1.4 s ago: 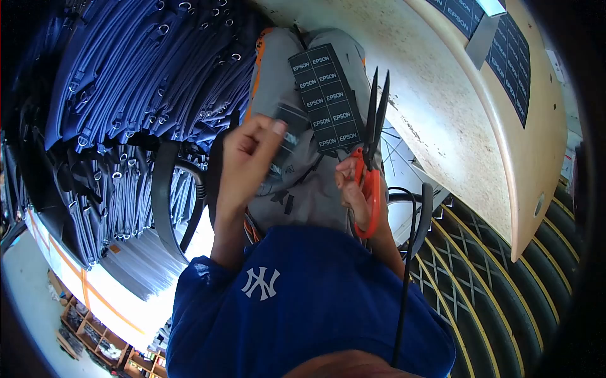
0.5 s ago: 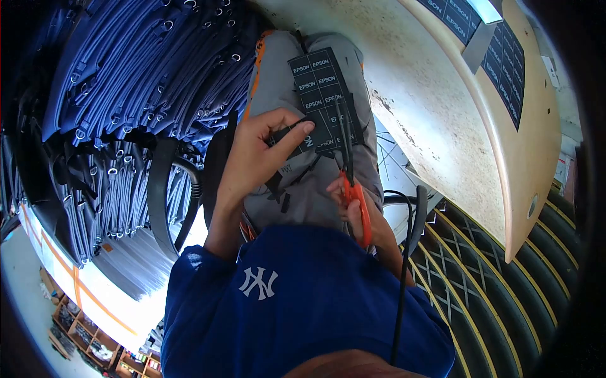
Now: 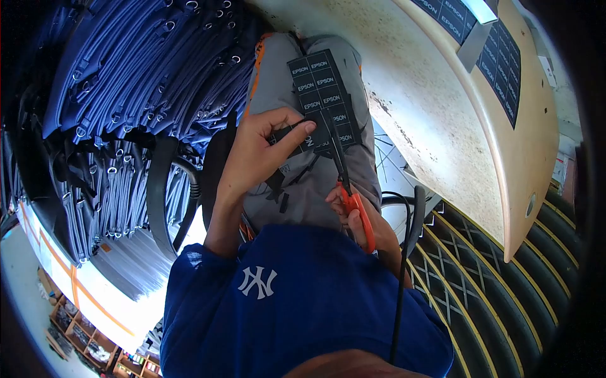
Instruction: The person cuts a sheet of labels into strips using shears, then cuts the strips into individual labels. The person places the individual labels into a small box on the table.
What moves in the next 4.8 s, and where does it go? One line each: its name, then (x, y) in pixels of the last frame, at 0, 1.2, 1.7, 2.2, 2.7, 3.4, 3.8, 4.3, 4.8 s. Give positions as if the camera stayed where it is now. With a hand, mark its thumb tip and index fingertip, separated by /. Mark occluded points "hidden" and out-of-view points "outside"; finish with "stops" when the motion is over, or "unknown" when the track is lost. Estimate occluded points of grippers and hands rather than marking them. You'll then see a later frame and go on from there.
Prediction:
orange-handled shears: (347, 187) (347, 186) (345, 186) (371, 158) (409, 126) (355, 152) (335, 167) (336, 170) (339, 173)
narrow black EPSON label strip: (292, 140) (298, 148) (298, 147) (316, 155) (327, 174) (262, 114) (282, 109) (286, 100) (275, 100)
left hand: (310, 130)/(306, 134) (317, 139)/(311, 143) (316, 138)/(311, 144) (329, 142)/(327, 151) (314, 198)/(321, 187) (291, 118)/(284, 111) (307, 105)/(301, 98) (309, 99)/(309, 96) (312, 102)/(309, 96)
right hand: (347, 211)/(334, 203) (346, 204)/(337, 207) (345, 195)/(345, 218) (356, 172)/(343, 168) (371, 130)/(373, 132) (341, 166)/(337, 156) (324, 188)/(315, 173) (321, 190)/(320, 175) (326, 195)/(321, 180)

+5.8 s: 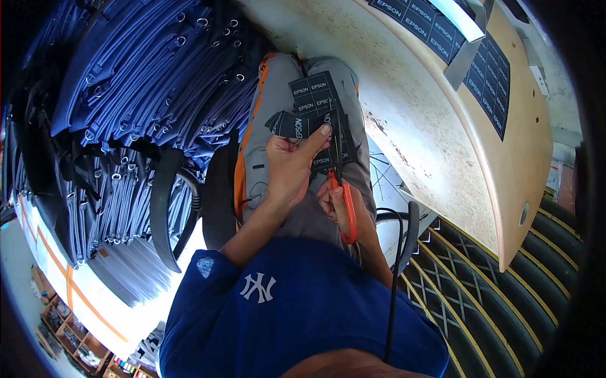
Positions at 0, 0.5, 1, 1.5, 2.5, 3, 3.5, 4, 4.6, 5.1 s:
orange-handled shears: (339, 180) (346, 174) (339, 176) (348, 168) (363, 231) (361, 230) (361, 229) (355, 223) (372, 218) (420, 142)
narrow black EPSON label strip: (297, 127) (300, 126) (302, 166) (311, 165) (309, 194) (314, 207) (311, 209) (402, 97) hidden (352, 167)
left hand: (324, 130)/(321, 121) (322, 132)/(317, 120) (315, 199)/(323, 176) (315, 177)/(307, 150) (304, 213)/(320, 174) (311, 225)/(333, 190) (309, 227)/(331, 193) (400, 128)/(414, 20) unknown
right hand: (337, 186)/(321, 192) (341, 181)/(328, 200) (315, 193)/(321, 183) (320, 179)/(325, 177) (369, 263)/(358, 236) (367, 257)/(357, 237) (359, 249)/(366, 239) (355, 240)/(358, 244) (375, 229)/(356, 234) (386, 155)/(372, 145)

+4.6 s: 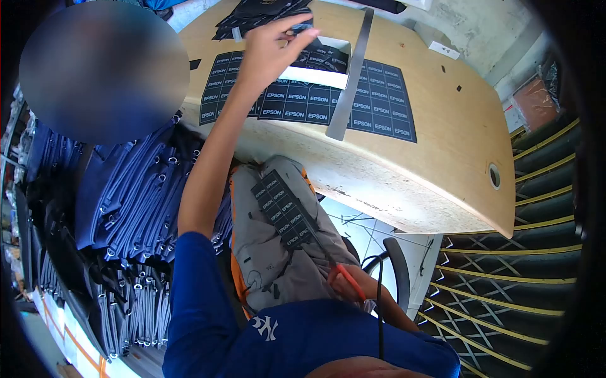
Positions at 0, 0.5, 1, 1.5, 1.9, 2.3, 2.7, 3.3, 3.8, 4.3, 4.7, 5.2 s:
orange-handled shears: (336, 266) (322, 196) (309, 217) (321, 238) (330, 272) (339, 271) (332, 274) (336, 276) (332, 276) (324, 278) (337, 262) (307, 214)
narrow black EPSON label strip: (303, 30) (286, 235) (281, 258) (265, 264) (261, 272) (255, 277) (270, 280) (271, 281) (268, 281) (296, 129) (279, 112) (276, 254)
left hand: (318, 41)/(309, 18) (282, 270)/(280, 249) (278, 258)/(272, 236) (267, 259)/(255, 222) (266, 272)/(267, 236) (260, 272)/(263, 237) (276, 279)/(283, 249) (278, 281)/(288, 250) (275, 280)/(286, 248) (296, 116)/(304, 73) (279, 103)/(268, 46) (274, 237)/(255, 190)
right hand: (338, 273)/(332, 284) (297, 218)/(292, 215) (279, 237)/(286, 234) (323, 262)/(308, 249) (334, 297)/(328, 275) (345, 298)/(333, 270) (339, 300)/(330, 281) (338, 294)/(335, 280) (335, 294)/(344, 284) (325, 295)/(335, 289) (335, 276)/(326, 281) (278, 241)/(285, 230)

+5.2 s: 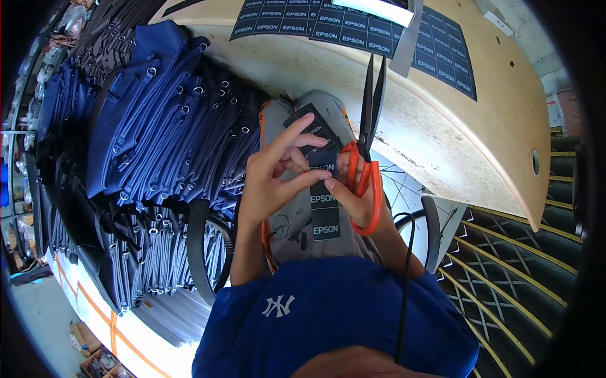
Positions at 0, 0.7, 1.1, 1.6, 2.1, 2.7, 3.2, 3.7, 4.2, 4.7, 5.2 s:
orange-handled shears: (364, 153) (357, 167) (373, 214) (371, 219) (371, 220) (372, 223) (367, 230) (387, 176) (373, 173) (375, 217) (374, 221)
narrow black EPSON label strip: (324, 197) (312, 185) (302, 193) (311, 207) (309, 211) (299, 204) outside (339, 134) (338, 188) (306, 175) (319, 193)
single black EPSON label: hidden hidden hidden hidden hidden (320, 170) outside hidden hidden hidden hidden
left hand: (323, 176)/(308, 116) (318, 198)/(312, 153) (307, 203)/(308, 154) (314, 221)/(328, 177) (314, 223)/(329, 181) (310, 203)/(322, 158) outside (346, 130)/(323, 101) (340, 205)/(343, 181) (305, 192)/(309, 156) (312, 219)/(327, 183)
right hand: (327, 182)/(335, 168) (331, 203)/(337, 176) (375, 255)/(369, 217) (373, 257)/(369, 222) (369, 245)/(372, 227) (368, 243)/(389, 239) (364, 248)/(372, 250) (375, 189)/(367, 190) (343, 191)/(347, 185) (375, 248)/(371, 217) (378, 259)/(371, 221)

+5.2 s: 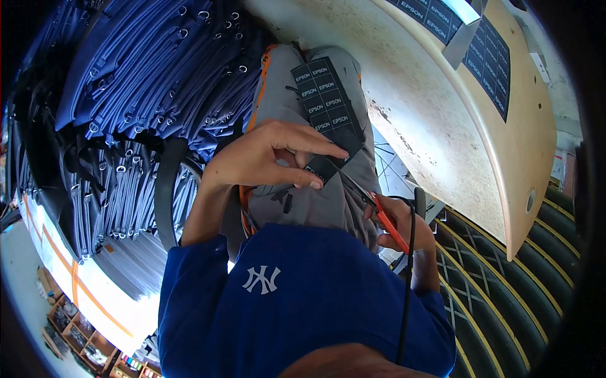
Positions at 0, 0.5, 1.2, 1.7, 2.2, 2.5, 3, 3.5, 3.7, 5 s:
orange-handled shears: (375, 204) (373, 204) (371, 202) (364, 205) (382, 162) (383, 136) (382, 155) (365, 133) (368, 129) (380, 183)
narrow black EPSON label strip: (331, 160) (329, 163) (332, 113) outside hidden hidden hidden hidden hidden hidden
two-column black EPSON label sheet: (325, 100) (325, 100) (325, 100) (325, 100) (325, 100) (328, 102) (322, 100) (332, 115) (329, 114) (336, 109)
left hand: (315, 189)/(345, 151) (311, 189)/(341, 156) (328, 134)/(346, 95) outside (314, 121)/(308, 103) (330, 136)/(302, 115) (320, 116)/(322, 113) (318, 131)/(325, 130) (320, 134)/(325, 131) (338, 147)/(337, 146)
right hand: (374, 248)/(369, 202) (365, 235)/(366, 204) (361, 219)/(375, 219) (356, 220)/(359, 229) (369, 171)/(365, 171) (362, 148)/(369, 147) (374, 163)/(361, 167) (349, 142)/(358, 146) (349, 140)/(356, 142) (369, 195)/(366, 191)

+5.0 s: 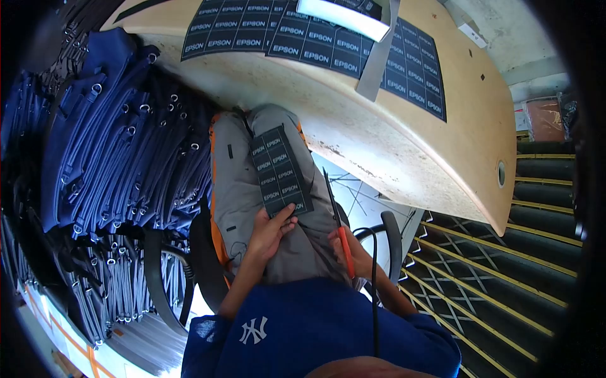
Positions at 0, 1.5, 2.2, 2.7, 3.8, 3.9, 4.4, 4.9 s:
orange-handled shears: (340, 225) (333, 236) (333, 240) (330, 234) stops
two-column black EPSON label sheet: (279, 173) (281, 174) (278, 176) (287, 180) (279, 192) (279, 190) (286, 195) (286, 194)
left hand: (291, 206)/(291, 205) (299, 203)/(299, 199) (296, 196)/(297, 196) (307, 204)/(306, 198) (290, 192)/(288, 186) (289, 191)/(287, 186) (301, 198)/(300, 190) (302, 196)/(300, 190)
right hand: (332, 240)/(330, 235) (329, 243)/(335, 261) (331, 253)/(331, 261) (332, 240)/(327, 255) (327, 252)/(333, 262) (329, 254)/(330, 259) (330, 247)/(329, 258) (326, 246)/(328, 260)

